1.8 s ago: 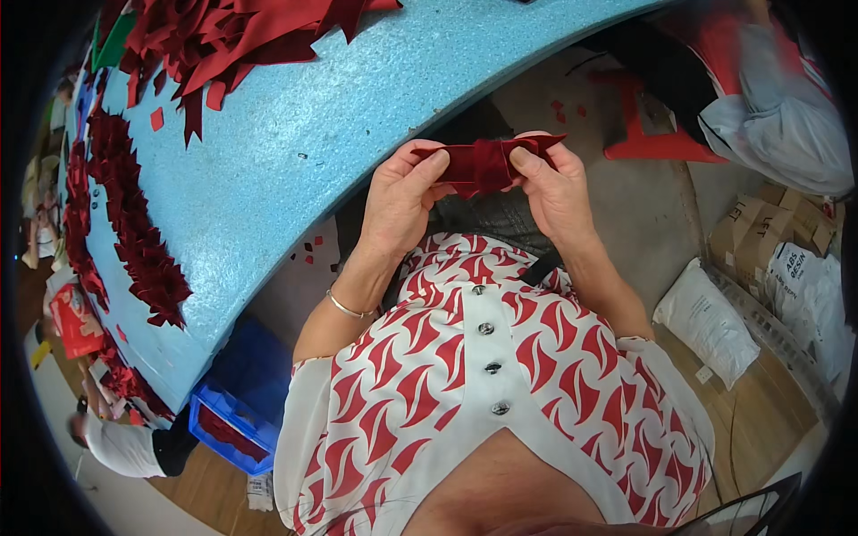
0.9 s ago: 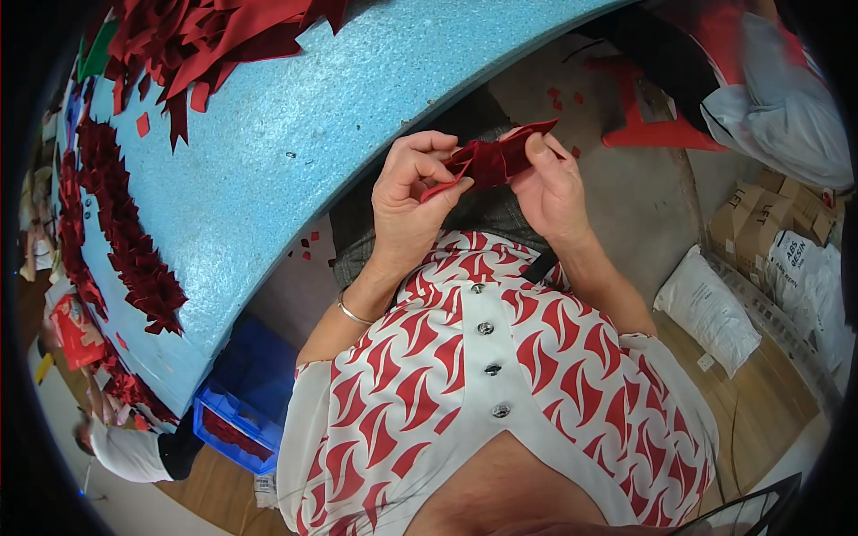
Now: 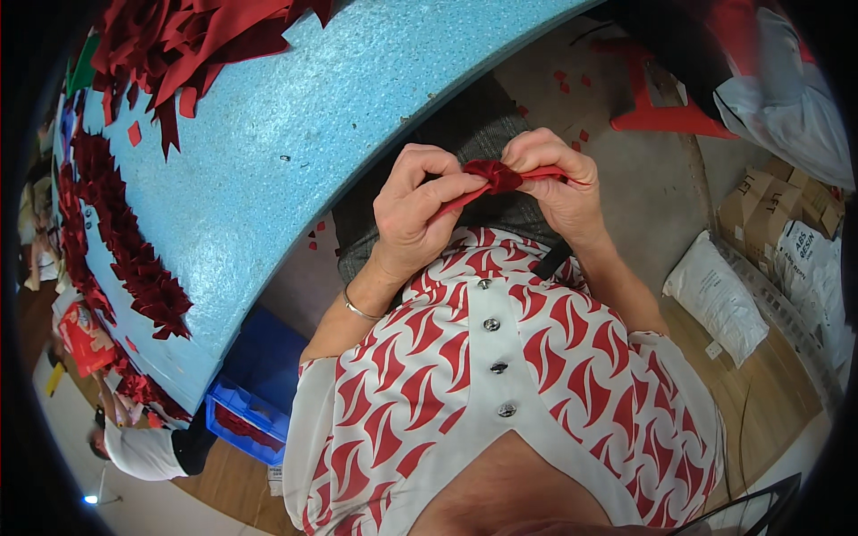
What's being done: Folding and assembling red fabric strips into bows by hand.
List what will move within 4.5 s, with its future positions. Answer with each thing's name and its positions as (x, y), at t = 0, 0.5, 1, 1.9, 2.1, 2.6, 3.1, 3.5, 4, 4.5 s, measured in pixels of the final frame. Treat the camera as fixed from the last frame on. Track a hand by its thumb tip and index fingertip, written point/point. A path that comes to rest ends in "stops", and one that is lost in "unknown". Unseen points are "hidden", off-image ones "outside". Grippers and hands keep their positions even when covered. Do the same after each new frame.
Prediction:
dark red velvet ribbon bow: (493, 177) (515, 181) (527, 176) (557, 169) (547, 147) (520, 130) (474, 155) (461, 171) (477, 165) (485, 163)
left hand: (469, 195)/(472, 184) (487, 187)/(499, 174) (509, 192)/(521, 183) (539, 171)/(536, 151) (522, 151)/(520, 130) (489, 136)/(483, 121) (451, 153)/(451, 138) (442, 169)/(452, 146) (460, 156)/(468, 146) (474, 151)/(478, 143)
right hand: (516, 191)/(519, 169) (547, 193)/(546, 171) (556, 186)/(558, 174) (583, 165)/(575, 153) (566, 155)/(557, 149) (597, 133)/(589, 121) (505, 151)/(509, 133) (487, 155)/(484, 150) (502, 142)/(497, 142) (507, 131)/(500, 137)

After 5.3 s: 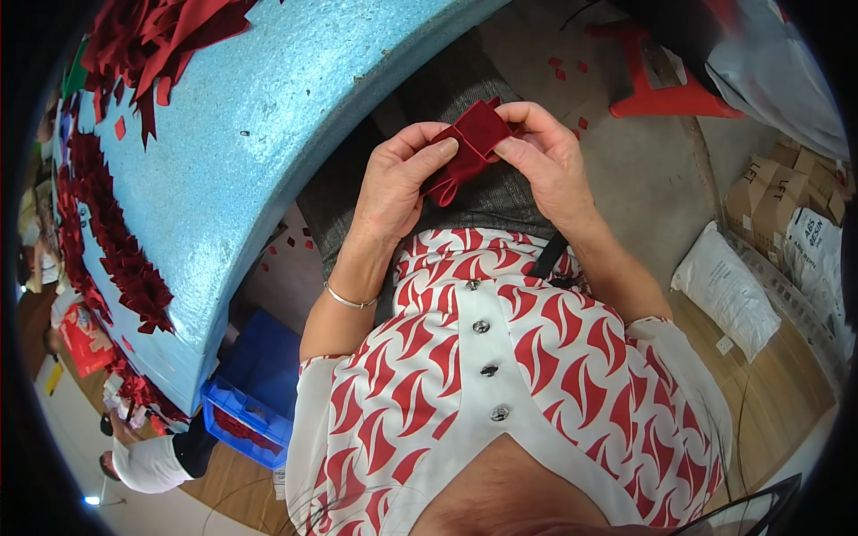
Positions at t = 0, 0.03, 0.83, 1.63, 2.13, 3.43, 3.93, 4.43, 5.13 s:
dark red velvet ribbon bow: (469, 145) (471, 145) (479, 166) (477, 176) (443, 195) (401, 181) (403, 165) (288, 255) (250, 505)
left hand: (449, 142)/(457, 131) (452, 144)/(459, 132) (472, 161)/(475, 152) (465, 179)/(473, 166) (433, 192)/(440, 180) (334, 189)/(346, 177) (381, 200)/(366, 162) (267, 289)/(245, 275) (238, 498)/(218, 510)
right hand: (502, 143)/(488, 115) (502, 143)/(489, 113) (507, 148)/(478, 113) (475, 167)/(458, 135) (449, 181)/(423, 153) (433, 159)/(413, 138) (434, 144)/(415, 128) (344, 256)/(303, 211) (276, 506)/(242, 488)

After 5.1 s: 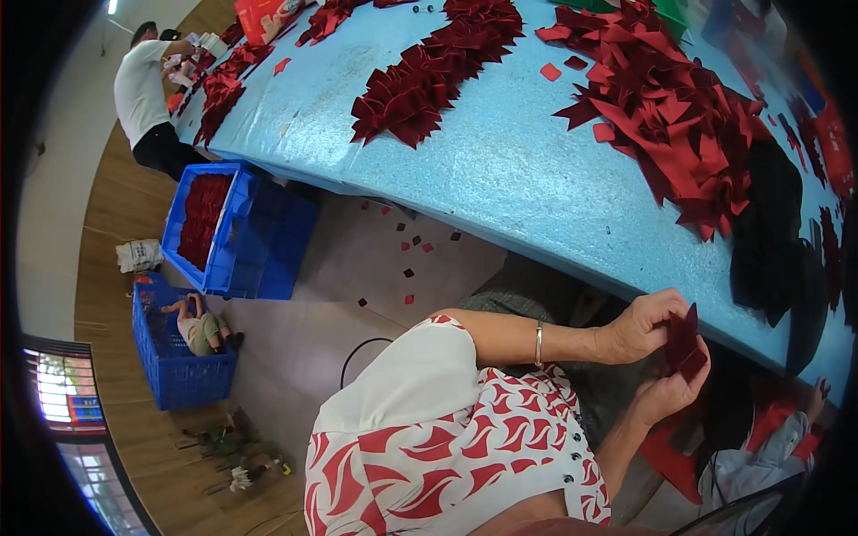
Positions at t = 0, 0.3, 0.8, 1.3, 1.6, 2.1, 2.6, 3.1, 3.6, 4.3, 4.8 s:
dark red velvet ribbon bow: (684, 344) (691, 358) (703, 359) (699, 383) (721, 340) (756, 346) (764, 355) (771, 359) (769, 357) (759, 349) (766, 352)
left hand: (668, 333)/(684, 325) (682, 345)/(697, 343) (699, 354)/(717, 345) (694, 386)/(719, 373) (706, 344)/(726, 345) (747, 331)/(766, 335) (769, 348)/(772, 344) (769, 364)/(767, 360) (766, 350)/(769, 351) (758, 345)/(768, 338) (766, 338)/(774, 329)
right hand: (689, 358)/(699, 339) (697, 369)/(706, 349) (713, 372)/(721, 350) (715, 383)/(719, 361) (742, 332)/(739, 323) (766, 345)/(771, 332) (770, 350)/(773, 339) (777, 358)/(783, 345) (778, 356)/(785, 344) (764, 347)/(775, 340) (780, 354)/(781, 338)

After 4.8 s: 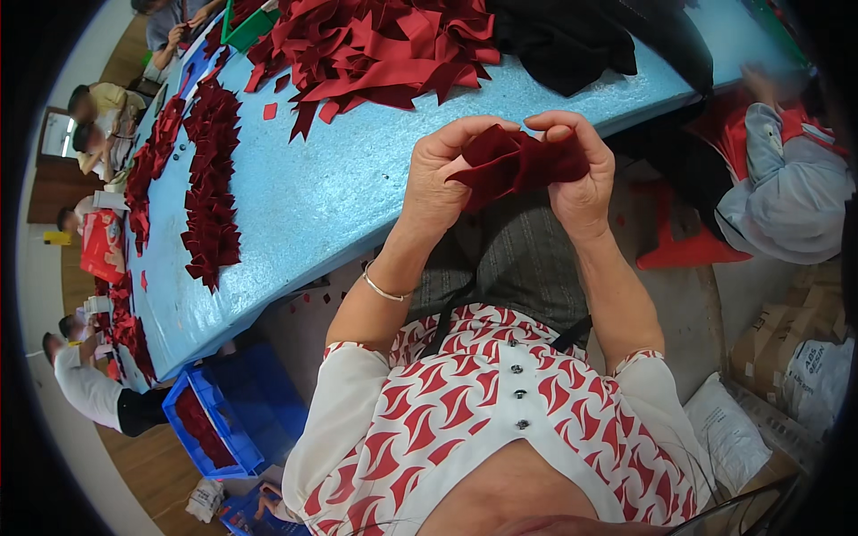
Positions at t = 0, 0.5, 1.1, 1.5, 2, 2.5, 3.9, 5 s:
dark red velvet ribbon bow: (527, 162) (520, 154) (541, 156) (539, 159) (573, 153) (536, 165) (542, 191) (548, 177)
left hand: (502, 151)/(506, 127) (482, 119)/(495, 94) (534, 110)/(531, 81) (520, 129)/(546, 114) (544, 105)/(554, 92) (510, 128)/(532, 127) (511, 165)/(518, 169) (509, 136)/(527, 160)
right hand: (553, 138)/(536, 120) (546, 129)/(526, 114) (573, 132)/(561, 115) (574, 155)/(564, 125) (611, 138)/(599, 121) (565, 140)/(562, 120) (575, 170)/(571, 169) (572, 159)/(571, 154)

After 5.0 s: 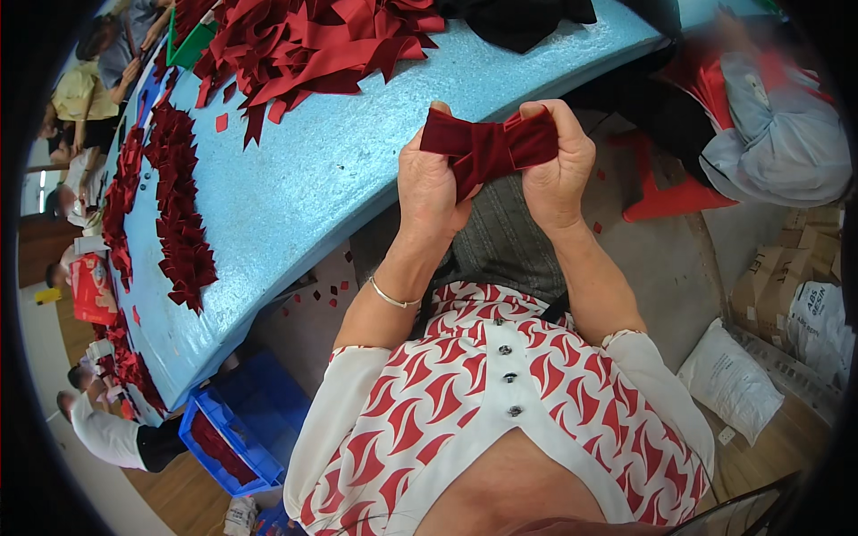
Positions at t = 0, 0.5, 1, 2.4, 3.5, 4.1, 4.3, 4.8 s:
dark red velvet ribbon bow: (489, 147) (497, 153) (480, 159) (579, 132) (463, 162) (461, 167) (466, 164) (486, 162)
left hand: (434, 107)/(462, 132) (452, 109)/(485, 134) (438, 115)/(466, 135) (527, 90)/(564, 105) (426, 135)/(447, 143) (432, 141)/(434, 136) (434, 141)/(435, 137) (450, 139)/(455, 136)
right hand: (517, 121)/(515, 115) (525, 117)/(516, 112) (505, 131)/(499, 130) (620, 103)/(607, 108) (495, 132)/(490, 129) (492, 140)/(485, 139) (499, 137)/(492, 135) (519, 141)/(514, 131)

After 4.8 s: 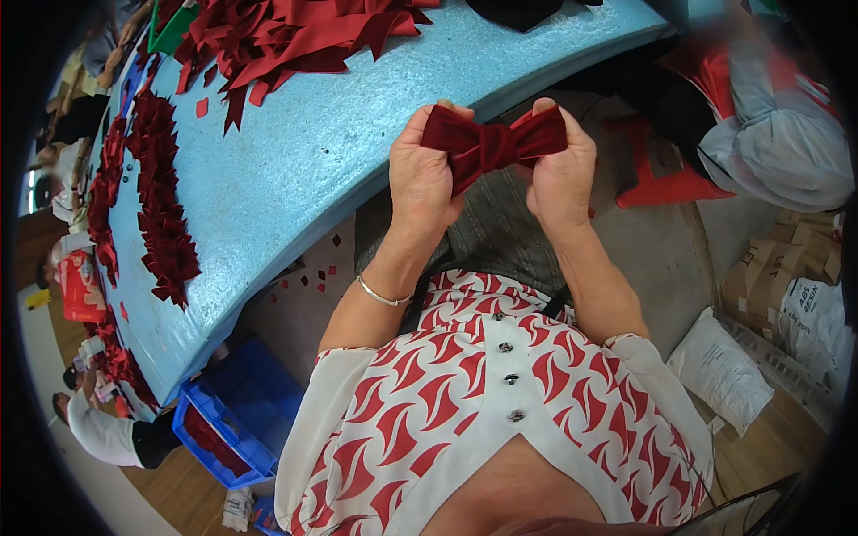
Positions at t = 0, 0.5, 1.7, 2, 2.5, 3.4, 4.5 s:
dark red velvet ribbon bow: (495, 145) (521, 150) (280, 418) (333, 381) (489, 146) (513, 139) (498, 139)
left hand: (450, 116)/(456, 111) (485, 120)/(505, 115) (236, 388)/(249, 408) (276, 334)/(285, 349) (451, 118)/(478, 129) (475, 109)/(491, 120) (445, 111)/(449, 89)
right hand: (536, 120)/(530, 107) (562, 127)/(552, 120) (300, 427)/(305, 421) (342, 356)/(342, 368) (519, 115)/(517, 117) (558, 117)/(551, 110) (545, 112)/(542, 107)

